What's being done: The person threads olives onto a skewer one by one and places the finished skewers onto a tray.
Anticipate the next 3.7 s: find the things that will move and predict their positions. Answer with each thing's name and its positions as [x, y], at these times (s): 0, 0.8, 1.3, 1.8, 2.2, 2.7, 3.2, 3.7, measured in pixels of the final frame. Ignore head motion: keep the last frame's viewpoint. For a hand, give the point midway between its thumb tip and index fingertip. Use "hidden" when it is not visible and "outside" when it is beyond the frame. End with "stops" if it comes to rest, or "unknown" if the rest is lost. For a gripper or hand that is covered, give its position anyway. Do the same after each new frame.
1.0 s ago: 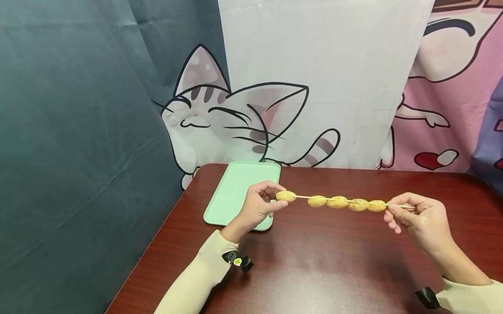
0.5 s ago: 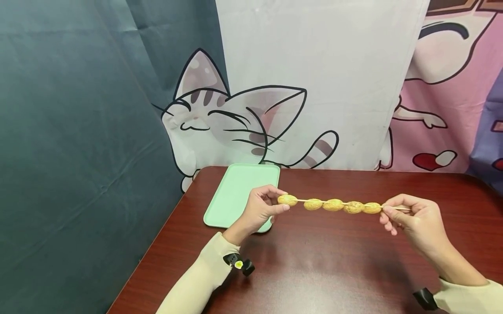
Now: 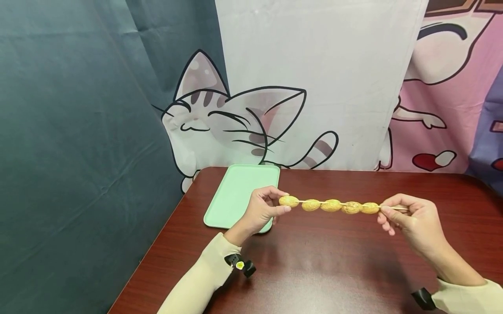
wooden skewer with yellow-green olives: [331, 206] [320, 200] [314, 197] [305, 185] [289, 182] [274, 187] [267, 190] [249, 188]
left hand: [291, 203] [283, 194] [278, 191] [260, 191] [252, 189] [260, 189] stops
right hand: [383, 211] [372, 208] [367, 208] [348, 193] [320, 186] [297, 188] [287, 200] [269, 203]

